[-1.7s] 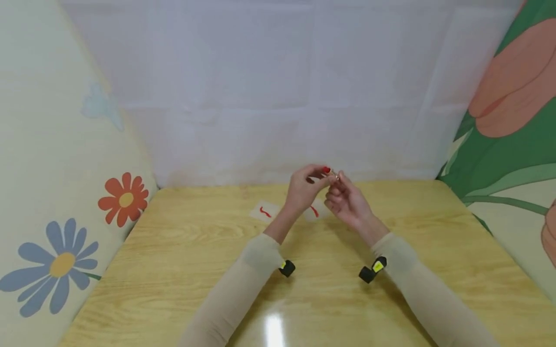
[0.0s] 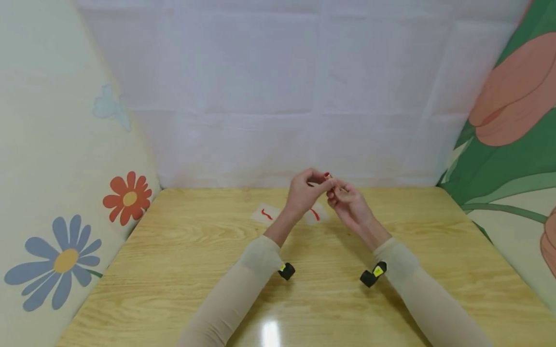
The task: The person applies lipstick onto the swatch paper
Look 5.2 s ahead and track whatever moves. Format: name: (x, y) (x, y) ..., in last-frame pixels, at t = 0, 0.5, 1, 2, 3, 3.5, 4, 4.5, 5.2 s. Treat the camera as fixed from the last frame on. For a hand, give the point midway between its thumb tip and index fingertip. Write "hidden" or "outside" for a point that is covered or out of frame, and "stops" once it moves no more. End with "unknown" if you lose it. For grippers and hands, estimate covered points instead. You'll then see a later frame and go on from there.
gold lipstick tube with red tip: (335, 183) (336, 183) (338, 181) (338, 181) (339, 181) (340, 180) (328, 182) (320, 192) (315, 198)
clear lipstick cap: hidden hidden hidden hidden (247, 191) (261, 181) (286, 179) (298, 190) (304, 196)
left hand: (312, 180) (311, 181) (284, 177) (228, 183) (232, 191) (250, 181) (275, 181) (285, 191) (292, 199)
right hand: (314, 183) (315, 184) (320, 184) (319, 183) (320, 184) (320, 182) (313, 186) (307, 193) (300, 199)

